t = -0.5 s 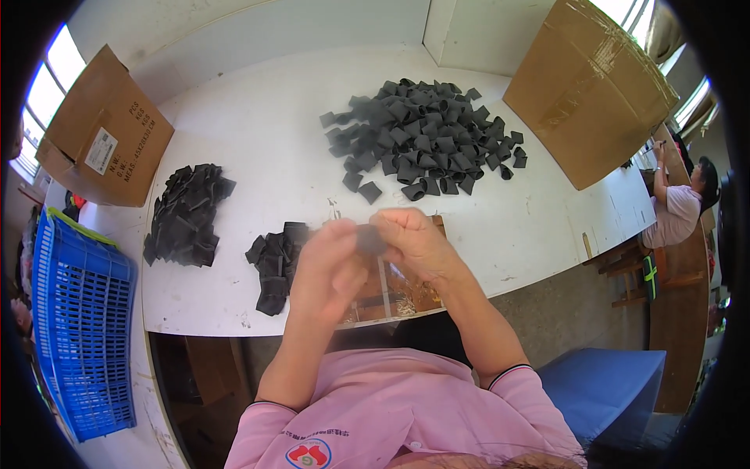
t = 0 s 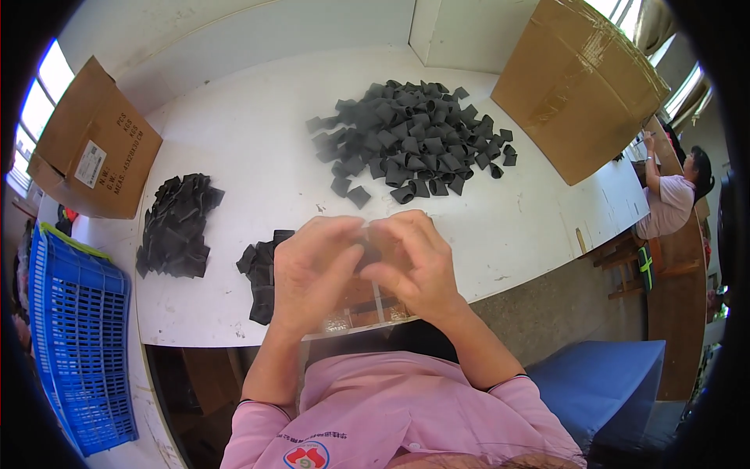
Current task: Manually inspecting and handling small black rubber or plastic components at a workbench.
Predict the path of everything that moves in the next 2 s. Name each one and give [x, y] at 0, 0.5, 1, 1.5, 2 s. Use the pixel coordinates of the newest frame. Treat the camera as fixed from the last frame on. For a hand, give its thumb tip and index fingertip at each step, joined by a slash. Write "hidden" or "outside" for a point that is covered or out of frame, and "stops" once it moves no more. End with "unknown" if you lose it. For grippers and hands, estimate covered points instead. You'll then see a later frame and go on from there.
small black fabric loop: [367, 244] [341, 240] [354, 246] stops
left hand: [350, 252]/[353, 226] [312, 241]/[314, 233] [345, 248]/[345, 233] [348, 250]/[346, 242] [352, 250]/[348, 242]
right hand: [364, 265]/[380, 226] [354, 260]/[362, 239] [364, 256]/[367, 246] [358, 253]/[358, 242] [359, 255]/[362, 247]

